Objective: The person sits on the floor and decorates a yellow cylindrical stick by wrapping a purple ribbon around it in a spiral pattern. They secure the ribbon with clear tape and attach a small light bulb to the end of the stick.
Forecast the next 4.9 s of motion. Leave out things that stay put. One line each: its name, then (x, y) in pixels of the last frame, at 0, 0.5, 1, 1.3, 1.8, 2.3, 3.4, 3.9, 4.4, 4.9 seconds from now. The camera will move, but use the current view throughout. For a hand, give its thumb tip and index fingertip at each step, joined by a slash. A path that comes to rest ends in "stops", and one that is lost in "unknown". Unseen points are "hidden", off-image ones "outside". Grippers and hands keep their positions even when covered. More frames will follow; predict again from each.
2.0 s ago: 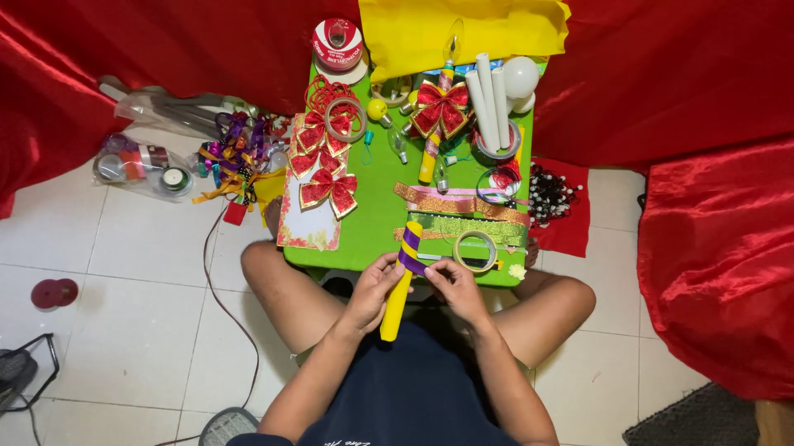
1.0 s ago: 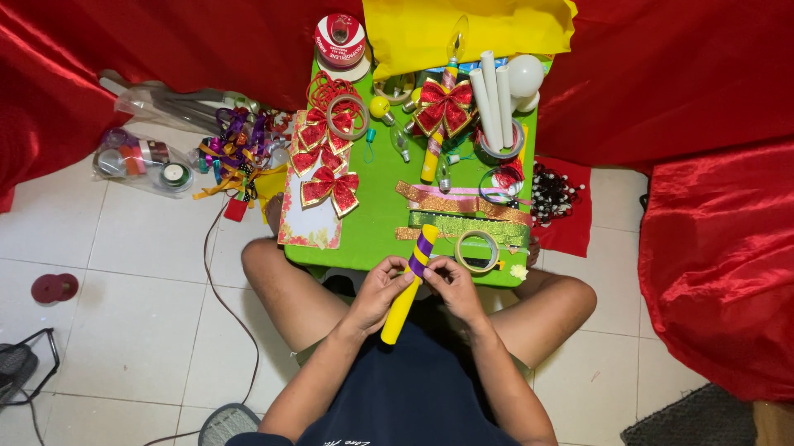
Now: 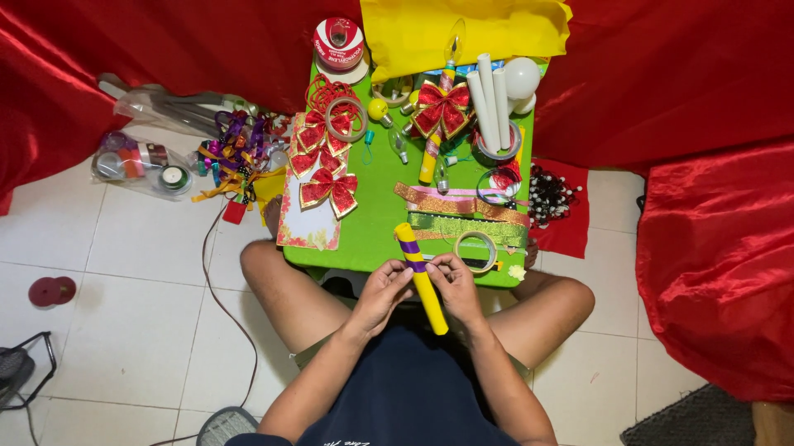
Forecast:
yellow cylindrical stick: (422, 279) (433, 277) (416, 283) (416, 281) (409, 277) (409, 285) (417, 304) (422, 294) (416, 274) (408, 264)
purple ribbon: (416, 261) (424, 261) (414, 279) (413, 279) (408, 276) (406, 280) (409, 288) (406, 280) (405, 269) (396, 259)
left hand: (413, 269)/(413, 268) (399, 262)/(398, 253) (388, 254)/(379, 254) (385, 256)/(377, 247) (390, 257)/(388, 254) (382, 256)/(383, 250) (377, 259)/(389, 254) (371, 253)/(384, 246) (366, 245)/(376, 237) (359, 240)/(368, 234)
right hand: (432, 266)/(434, 263) (439, 263)/(443, 261) (424, 283)/(425, 277) (424, 281)/(423, 276) (420, 281)/(419, 277) (429, 273)/(428, 272) (436, 268)/(431, 266) (421, 278)/(414, 277) (402, 295)/(395, 303) (394, 273)/(406, 287)

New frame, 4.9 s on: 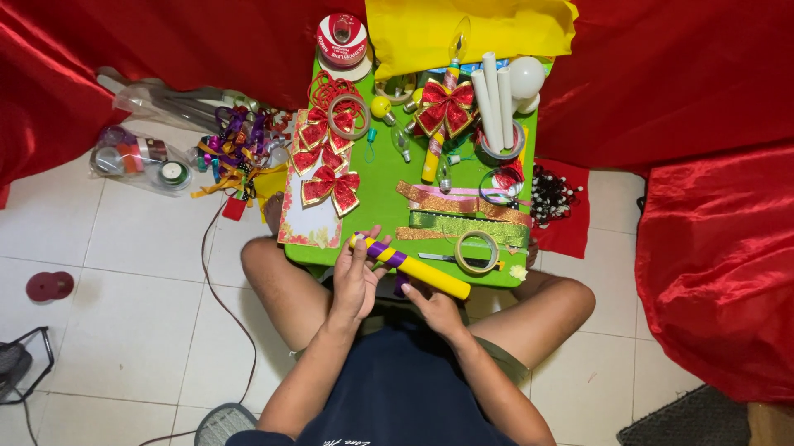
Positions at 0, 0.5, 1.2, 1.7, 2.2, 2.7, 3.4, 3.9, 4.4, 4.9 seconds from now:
yellow cylindrical stick: (408, 265) (406, 263) (400, 256) (408, 264) (415, 282) (415, 280) (410, 277) (417, 281) (404, 264) (391, 251)
purple ribbon: (396, 260) (393, 258) (394, 255) (403, 263) (417, 283) (416, 280) (414, 278) (418, 283) (396, 260) (400, 254)
left hand: (359, 241)/(368, 234) (355, 240)/(364, 233) (359, 243)/(361, 234) (370, 249)/(373, 238) (368, 253)/(376, 243) (364, 250)/(373, 240) (366, 249)/(371, 241) (371, 251)/(377, 243) (354, 243)/(358, 236) (344, 239)/(345, 231)
right hand: (394, 275)/(405, 288) (404, 290)/(405, 285) (426, 294)/(424, 283) (465, 278)/(461, 263) (468, 277)/(468, 240) (438, 274)/(439, 262) (455, 272)/(450, 267) (452, 267)/(448, 260) (417, 288)/(420, 277) (422, 285)/(418, 288)

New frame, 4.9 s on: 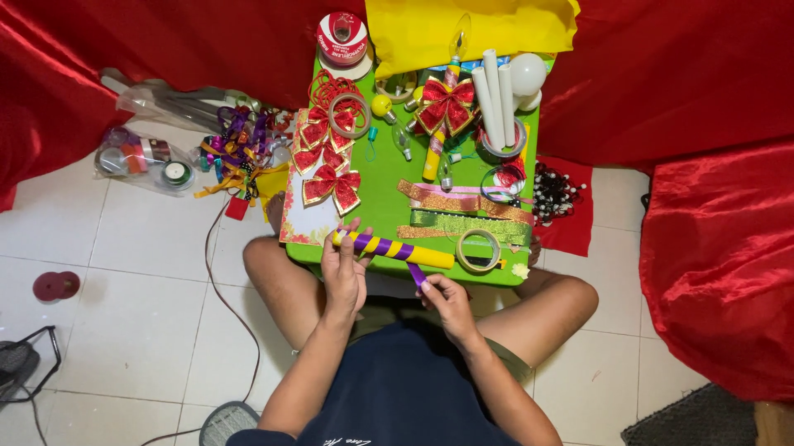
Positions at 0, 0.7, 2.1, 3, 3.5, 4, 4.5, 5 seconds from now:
yellow cylindrical stick: (392, 249) (393, 248) (406, 262) (390, 242) (378, 220) (374, 222) (379, 221) (376, 211)
purple ribbon: (402, 251) (403, 250) (402, 261) (386, 239) (375, 217) (372, 220) (376, 219) (376, 206)
left hand: (345, 237)/(347, 229) (344, 239)/(345, 229) (365, 253)/(364, 244) (359, 219)/(363, 206) (385, 233)/(385, 217) (383, 231)/(381, 219) (398, 249)/(383, 217) (381, 239)/(369, 207)
right hand: (424, 282)/(419, 286) (437, 279)/(433, 283) (448, 274)/(442, 271) (410, 269)/(415, 251) (394, 251)/(404, 235) (389, 253)/(400, 236) (394, 256)/(402, 238) (401, 272)/(408, 253)

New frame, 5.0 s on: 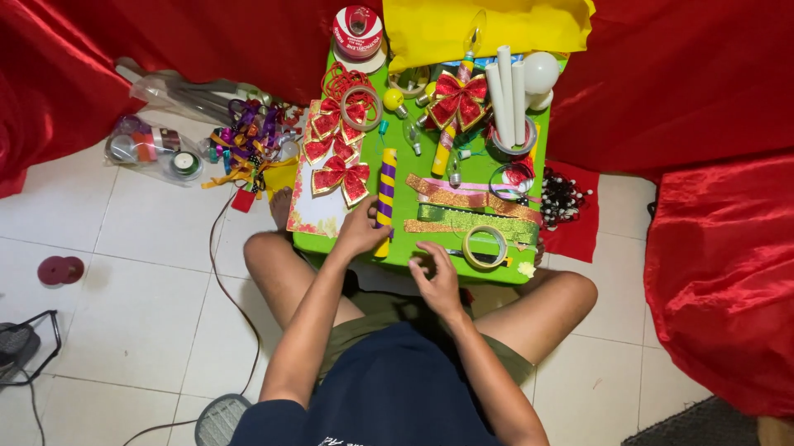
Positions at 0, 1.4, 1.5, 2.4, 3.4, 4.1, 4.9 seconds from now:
purple ribbon: (386, 198) (403, 196) (396, 203) stops
pale yellow tape roll: (485, 247) (488, 247) (483, 250) (436, 279) (442, 270) (441, 274) (447, 271)
left hand: (390, 231)/(378, 199) (392, 229)/(388, 207) (395, 241)/(397, 225) (413, 281)/(421, 258) (419, 274)/(417, 272) (407, 265)/(407, 263) (425, 274)/(425, 270)
right hand: (409, 265)/(416, 246) (481, 270)/(479, 262) (476, 276)/(475, 269) (439, 300)/(445, 282) (425, 290)/(429, 281) stops

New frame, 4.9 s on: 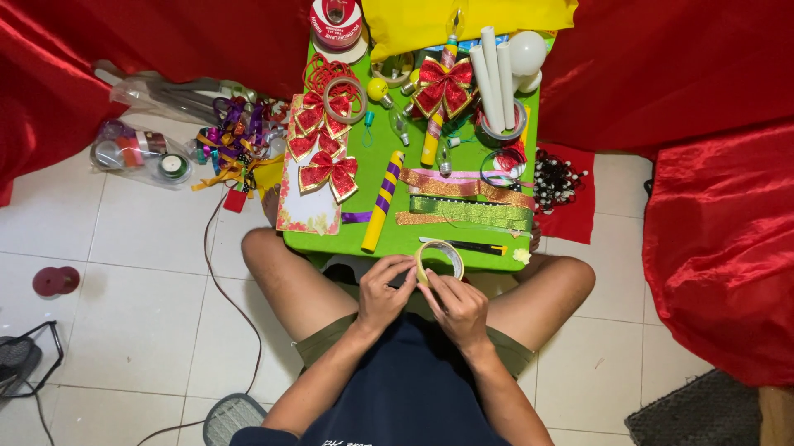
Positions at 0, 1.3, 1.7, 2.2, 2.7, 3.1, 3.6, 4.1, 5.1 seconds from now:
pale yellow tape roll: (439, 263) (435, 267) (438, 268) (437, 269) (436, 274) (435, 280) (418, 280) (394, 254) (399, 253)
black and yellow craft knife: (463, 245) (463, 245) (463, 245) (463, 245) (463, 245) (463, 245) (463, 245) (460, 246) (442, 282)
left hand: (416, 267)/(416, 264) (408, 264)/(409, 261) (417, 272)/(417, 266) (414, 271)/(414, 266) (411, 271)/(411, 270) (412, 278)/(415, 268) (412, 298)/(416, 288) (379, 261)/(403, 270) (409, 270)/(400, 281)
right hand: (423, 284)/(426, 274) (420, 285)/(423, 273) (428, 284)/(432, 273) (428, 288)/(431, 275) (431, 288)/(434, 273) (438, 291)/(439, 274) (457, 265)/(458, 251) (470, 258)/(467, 248) (445, 290)/(439, 279)

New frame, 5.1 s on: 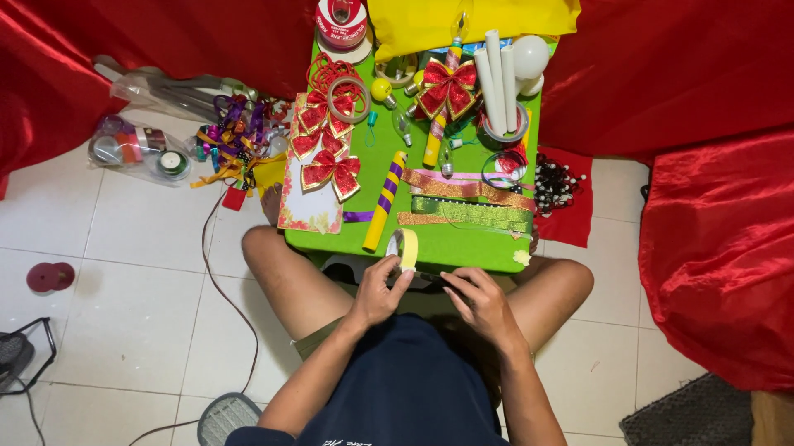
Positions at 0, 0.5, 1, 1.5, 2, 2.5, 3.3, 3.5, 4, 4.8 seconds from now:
pale yellow tape roll: (402, 251) (403, 252) (403, 251) (404, 249) (384, 242) (420, 274) (471, 235) stops
black and yellow craft knife: (444, 281) (445, 282) (445, 284) (431, 279) (452, 264) (455, 252) stops
small piece of tape: hidden hidden hidden hidden hidden hidden (390, 258) (399, 261) (414, 270) (434, 275)
left hand: (411, 269)/(402, 280) (406, 268)/(404, 278) (403, 266)/(408, 277) (402, 263)/(408, 278) (381, 255)/(394, 262) (414, 284)/(415, 295) (389, 260)/(400, 255) (398, 262)/(407, 257) (413, 272)/(417, 263) (371, 231)/(355, 219)
right hand: (447, 289)/(441, 278) (448, 289)/(442, 277) (443, 290)/(441, 279) (437, 288)/(435, 276) (459, 275)/(457, 263) (450, 271)/(453, 247) (486, 237)/(494, 229) (480, 243)/(488, 229) (421, 275)/(419, 267) (439, 275)/(436, 268)

